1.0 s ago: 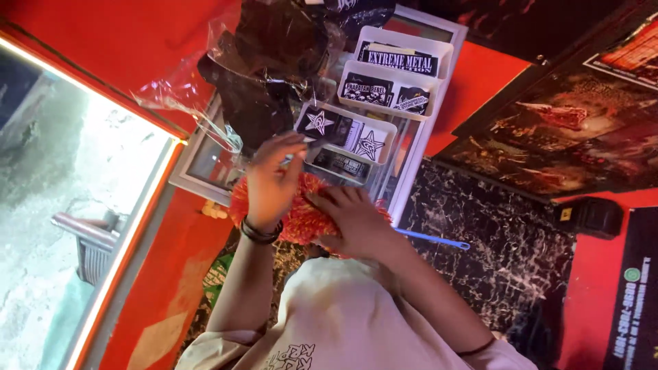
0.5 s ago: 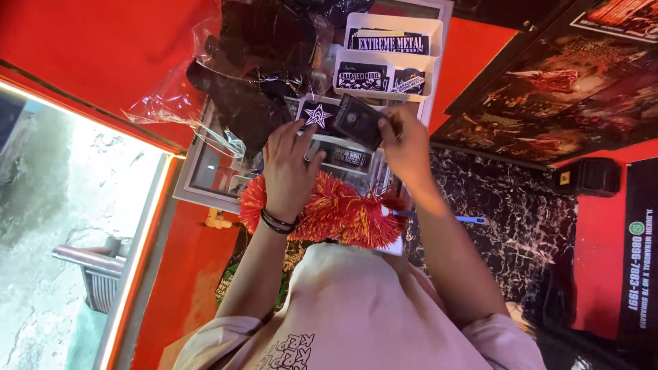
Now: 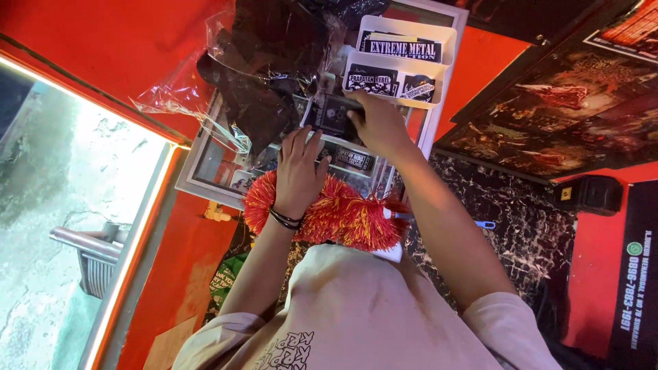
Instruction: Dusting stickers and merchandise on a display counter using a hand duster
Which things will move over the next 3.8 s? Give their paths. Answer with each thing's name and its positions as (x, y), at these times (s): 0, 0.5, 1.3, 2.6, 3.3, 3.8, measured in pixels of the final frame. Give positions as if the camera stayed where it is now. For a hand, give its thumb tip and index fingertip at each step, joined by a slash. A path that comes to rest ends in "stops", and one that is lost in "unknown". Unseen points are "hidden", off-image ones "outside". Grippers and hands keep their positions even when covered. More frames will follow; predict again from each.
black rectangular sticker with skull-like print: (338, 116) (345, 116) (337, 116) (362, 103) (397, 89) (395, 90)
left hand: (326, 155)/(318, 132) (328, 154)/(323, 133) (328, 154)/(325, 132) (335, 135)/(333, 124) (352, 121)/(362, 114) (328, 124)/(348, 116)
right hand: (349, 114)/(347, 101) (355, 113)/(360, 92) (373, 104)/(371, 94) (378, 104)/(383, 116) (410, 97)/(414, 106) (408, 98)/(408, 105)

